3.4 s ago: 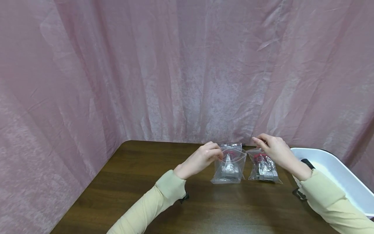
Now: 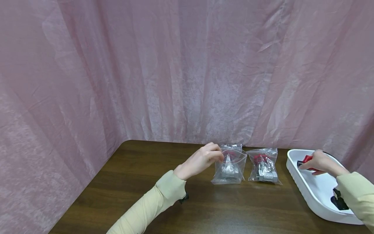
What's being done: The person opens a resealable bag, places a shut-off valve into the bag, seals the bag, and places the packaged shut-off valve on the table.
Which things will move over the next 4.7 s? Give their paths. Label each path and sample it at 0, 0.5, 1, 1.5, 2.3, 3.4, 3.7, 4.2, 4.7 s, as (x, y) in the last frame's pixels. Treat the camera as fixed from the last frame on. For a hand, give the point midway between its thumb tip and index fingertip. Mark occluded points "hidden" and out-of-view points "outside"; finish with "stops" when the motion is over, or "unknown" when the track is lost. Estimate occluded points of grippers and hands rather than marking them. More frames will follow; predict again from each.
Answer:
clear resealable plastic bag: (229, 166) (229, 166) (229, 166) (229, 166) (229, 166) (231, 167) (230, 168) (230, 171) (230, 175)
black shut-off valve with red handwheel: hidden (304, 152) (290, 146) (272, 141) (257, 136) (241, 150) (241, 153) (238, 157) (236, 162)
left hand: (219, 160) (219, 160) (219, 160) (219, 160) (219, 159) (221, 161) (222, 162) (222, 165) (224, 167)

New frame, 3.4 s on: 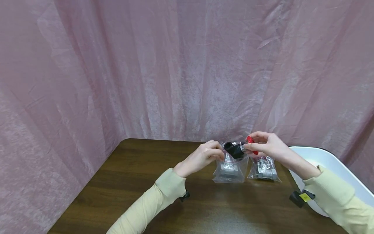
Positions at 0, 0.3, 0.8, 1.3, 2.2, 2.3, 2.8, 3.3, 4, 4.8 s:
clear resealable plastic bag: (230, 166) (229, 166) (230, 170) (229, 173) (229, 179) (228, 179) (228, 180) (229, 179) (230, 179) (230, 174)
black shut-off valve with red handwheel: (241, 148) (240, 152) (237, 155) (235, 161) (230, 177) (230, 177) stops
left hand: (221, 160) (221, 161) (222, 163) (223, 166) (224, 174) (224, 175) (224, 175) (224, 174) (222, 169) (222, 164)
right hand: (243, 144) (241, 147) (236, 153) (233, 156) (228, 171) (228, 172) (231, 169) (241, 177) (243, 173) (244, 165)

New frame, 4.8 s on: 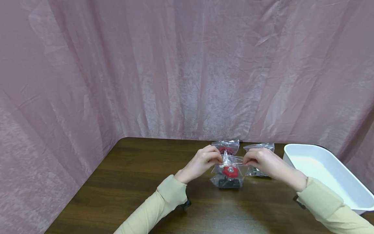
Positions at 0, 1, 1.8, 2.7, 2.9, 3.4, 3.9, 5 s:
left hand: (220, 163) (219, 153) stops
right hand: (242, 164) (247, 158) (247, 158) (226, 154) (223, 154) (220, 154) (221, 153) (226, 154)

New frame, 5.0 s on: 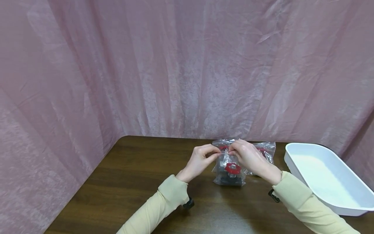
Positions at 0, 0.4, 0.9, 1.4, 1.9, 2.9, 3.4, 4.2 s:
right hand: (227, 153) (228, 153) (231, 154) (231, 153) (231, 154) (231, 153) (231, 153) (234, 154)

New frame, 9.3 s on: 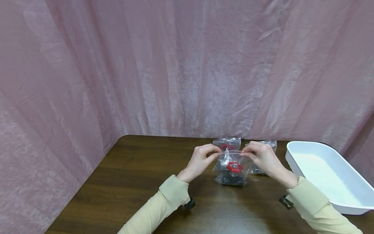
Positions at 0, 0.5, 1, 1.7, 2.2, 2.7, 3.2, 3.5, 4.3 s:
clear resealable plastic bag: (232, 168) (232, 168) (233, 168) (233, 169) (233, 169) (233, 169) (233, 170) (233, 170) (223, 164)
black shut-off valve with red handwheel: (234, 174) (234, 175) (235, 175) (235, 175) (235, 174) (235, 175) (234, 175) (234, 175) (222, 170)
left hand: (220, 154) (219, 154) (220, 155) (220, 154) (220, 155) (221, 155) (223, 160) (224, 161) (211, 152)
right hand: (240, 154) (241, 155) (244, 155) (248, 156) (247, 156) (243, 157) (244, 157) (245, 156) (232, 155)

